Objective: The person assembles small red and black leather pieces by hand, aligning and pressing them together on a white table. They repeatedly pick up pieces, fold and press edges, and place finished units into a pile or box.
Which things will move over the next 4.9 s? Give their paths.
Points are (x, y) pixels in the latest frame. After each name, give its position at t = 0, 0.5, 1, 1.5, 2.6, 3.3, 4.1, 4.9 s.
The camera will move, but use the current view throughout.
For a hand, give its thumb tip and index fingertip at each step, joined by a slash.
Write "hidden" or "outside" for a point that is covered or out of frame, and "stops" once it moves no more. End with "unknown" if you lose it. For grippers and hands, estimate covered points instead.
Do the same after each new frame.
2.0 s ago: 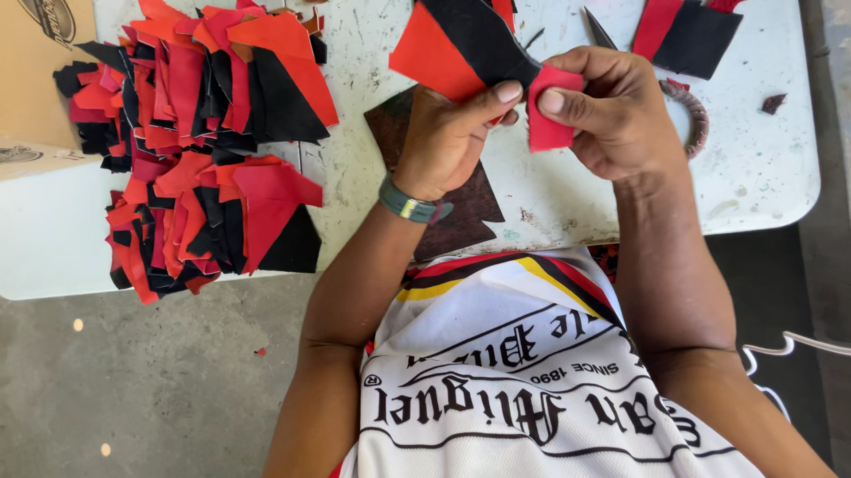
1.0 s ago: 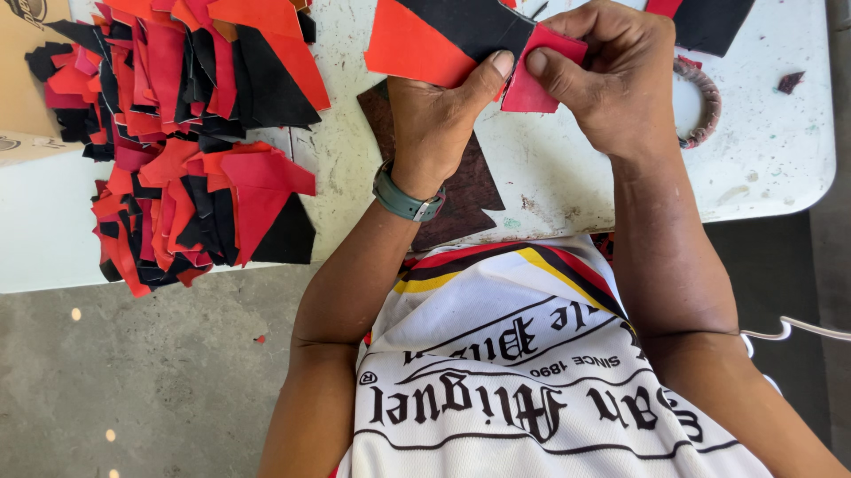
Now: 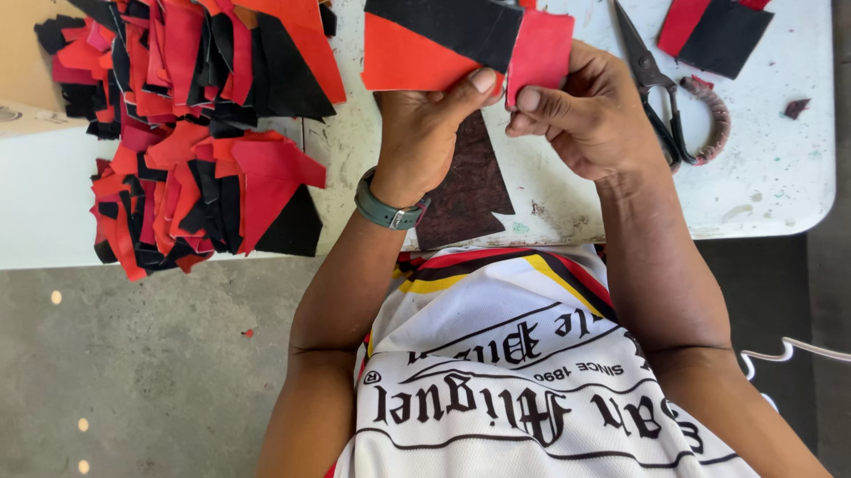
orange and black leather panel: (436, 44) (434, 54) (429, 56) (439, 53) (450, 127) (448, 127) (448, 120) (435, 119)
small red leather piece: (540, 56) (541, 53) (531, 60) (535, 63) (477, 128) (476, 123) (491, 114) (488, 97)
left hand: (481, 81)/(483, 71) (490, 80)/(489, 76) (485, 81)/(486, 75) (490, 76)/(483, 92) (449, 130)/(453, 107) (456, 135)/(455, 105) (462, 130)/(455, 102) (451, 128)/(447, 100)
right hand: (529, 93)/(521, 68) (516, 87)/(514, 63) (502, 93)/(506, 82) (507, 70)/(515, 79) (483, 102)/(482, 99) (480, 133)/(480, 134) (481, 198)/(477, 185) (448, 133)/(461, 83)

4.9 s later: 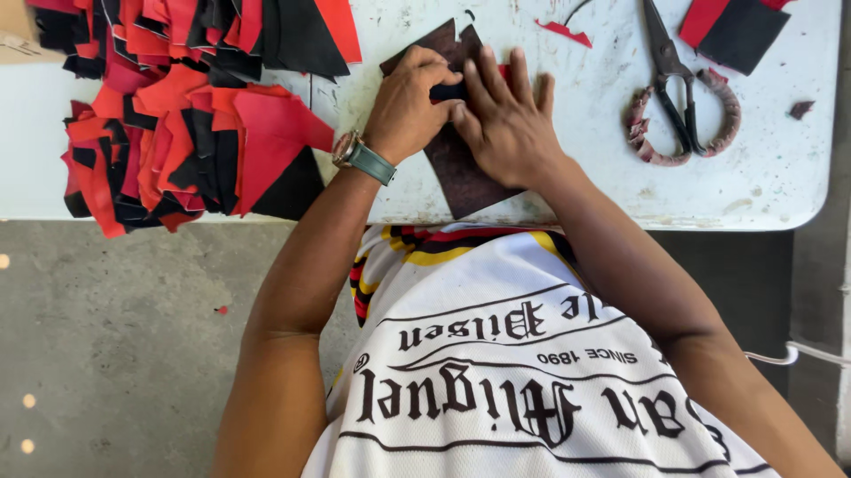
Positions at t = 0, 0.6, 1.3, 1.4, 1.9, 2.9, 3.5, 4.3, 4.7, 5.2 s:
orange and black leather panel: (447, 92) (456, 89) (449, 135) (383, 117) (291, 176) (280, 178) stops
small red leather piece: (501, 74) (489, 84) (475, 60) (391, 28) (289, 117) stops
black leather panel with red stripe: outside outside outside outside outside outside (514, 38) (478, 8) (491, 52) (519, 82)
orange leather strip: outside outside outside outside outside outside outside (557, 5) (558, 18) (550, 8)
dark brown notched template: (453, 133) (453, 133) (497, 119) (476, 101) (470, 103) (529, 109) stops
left hand: (457, 106)/(455, 77) (462, 101)/(449, 66) (453, 87)/(444, 73) (394, 62)/(375, 46) (296, 148)/(249, 109) outside (437, 54)/(449, 56) (437, 37)/(440, 16) (406, 56)/(436, 56) (415, 102)/(484, 106)
right hand: (456, 109)/(472, 59) (490, 181)/(492, 136) (495, 106)/(505, 54) (502, 124)/(514, 77) (486, 146)/(487, 110) (487, 163)/(487, 118) (576, 17)/(520, 17) (537, 48)/(537, 18) (552, 51)/(547, 20) outside

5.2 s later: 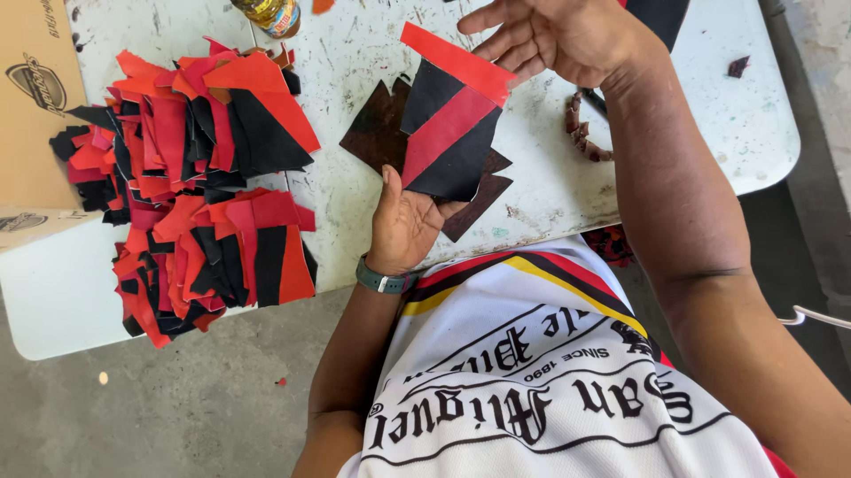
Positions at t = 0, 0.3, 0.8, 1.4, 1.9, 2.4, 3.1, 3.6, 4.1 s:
black leather panel with red stripe: (449, 133) (446, 132) (443, 132) (436, 127) (423, 122) (428, 118) (388, 112) (370, 133) (363, 118)
orange leather strip: (459, 62) (452, 60) (447, 57) (438, 51) (433, 50) (446, 52) (385, 36) (411, 76) (390, 40)
left hand: (383, 165)/(449, 148) (376, 174)/(452, 147) (380, 177)/(480, 168) (378, 178)/(466, 168) (466, 186)/(437, 143) (465, 185)/(452, 163) (434, 178)/(418, 160) (402, 162)/(419, 137) (410, 170)/(402, 144)
right hand: outside/(470, 26) outside/(469, 22) outside/(468, 22) (523, 13)/(503, 45) outside/(464, 18) outside/(465, 19) outside/(447, 9) (435, 52)/(429, 29) (451, 51)/(426, 12)

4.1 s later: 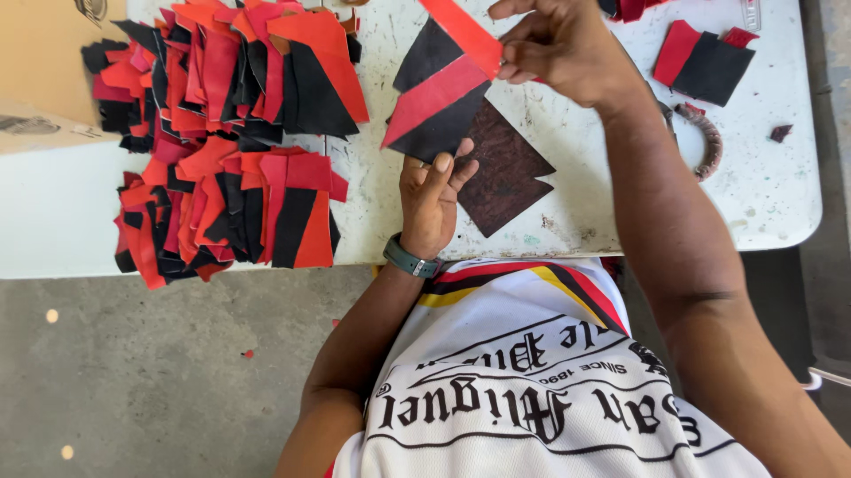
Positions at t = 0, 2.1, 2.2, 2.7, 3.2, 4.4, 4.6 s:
black leather panel with red stripe: (436, 96) (408, 77) (423, 75) (443, 87) (442, 89) (471, 110) (463, 144)
orange leather strip: (464, 29) hidden (582, 58) (536, 86) (532, 88) (575, 75) (534, 101)
left hand: (444, 162)/(441, 135) (458, 120)/(450, 100) (463, 114)/(452, 94) (487, 123)/(476, 105) (485, 126)/(475, 109) (439, 156)/(451, 134) (473, 105)/(506, 78)

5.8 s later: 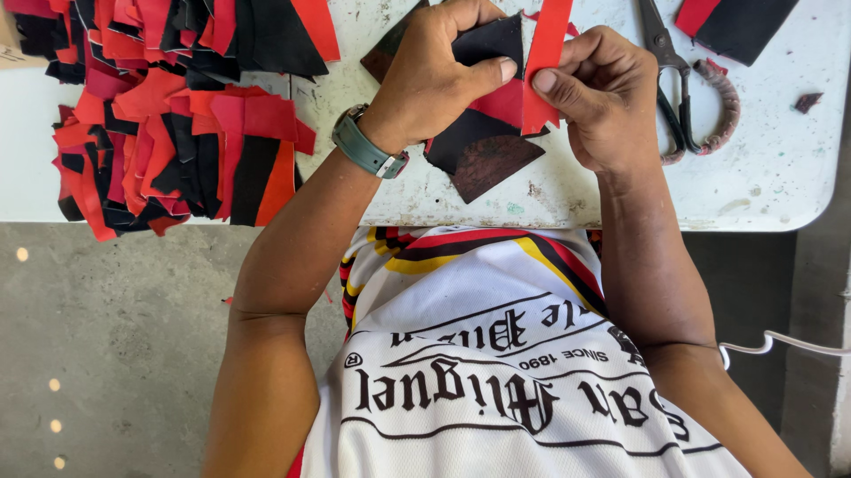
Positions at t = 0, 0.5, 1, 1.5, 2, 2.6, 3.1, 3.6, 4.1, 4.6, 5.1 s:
black leather panel with red stripe: (489, 98) (496, 101) (487, 113) (482, 115) (493, 116) (495, 115) (512, 131) (528, 127) (517, 144) (491, 114) (441, 3)
orange leather strip: (544, 60) (540, 61) (530, 64) (533, 79) (536, 81) (532, 79) (529, 89) (560, 69) (536, 90) (517, 43) outside
left hand: (512, 64)/(509, 38) (512, 68)/(510, 43) (499, 82)/(508, 56) (505, 67)/(508, 64) (511, 70)/(508, 66) (512, 58)/(508, 64) (509, 77)/(506, 72) (544, 77)/(538, 68) (517, 85)/(513, 79) (511, 79)/(499, 41) (474, 70)/(476, 23)
right hand: (541, 75)/(552, 65) (534, 76)/(548, 73) (516, 91)/(530, 88) (538, 63)/(545, 54) (538, 59)/(546, 52) (533, 65)/(545, 61) (530, 62)/(531, 61) (565, 45)/(569, 51) (536, 66)/(541, 66) (546, 84)/(551, 90) (539, 41)/(536, 39)

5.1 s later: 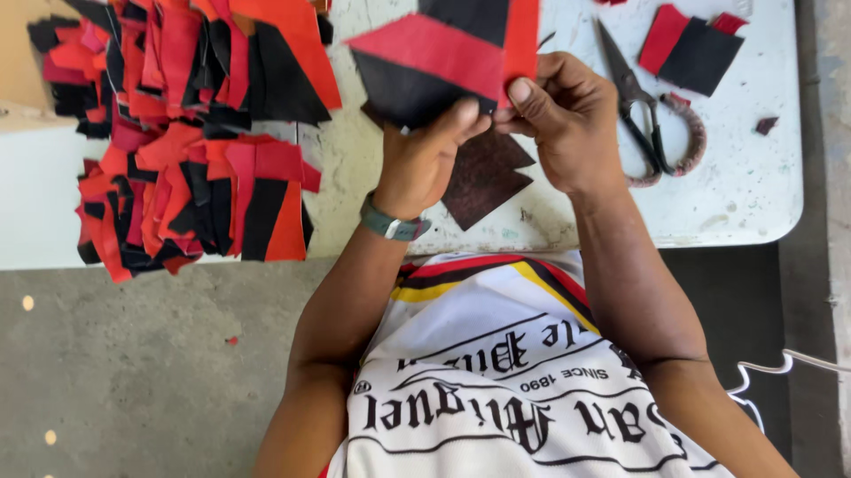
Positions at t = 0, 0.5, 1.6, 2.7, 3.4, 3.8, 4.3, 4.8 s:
black leather panel with red stripe: (432, 56) (461, 57) (425, 146) (307, 134) (250, 187) (216, 201) stops
orange leather strip: (521, 40) (539, 47) (479, 130) (337, 77) (282, 148) (221, 151) stops
dark brown notched template: (476, 166) (476, 166) (476, 166) (476, 166) (476, 166) (476, 166) (459, 160) (481, 162)
left hand: (465, 110)/(464, 70) (486, 107)/(476, 96) (389, 163)/(376, 136) (301, 164)/(281, 171) (353, 188)/(345, 152) (301, 190)/(287, 160) (455, 185)/(445, 148) (475, 171)/(471, 138)
right hand: (521, 83)/(519, 81) (518, 102)/(518, 91) (498, 206)/(492, 163) (501, 198)/(488, 167) (451, 218)/(434, 181) (449, 218)/(434, 184) (519, 94)/(537, 94) (534, 86)/(527, 47)

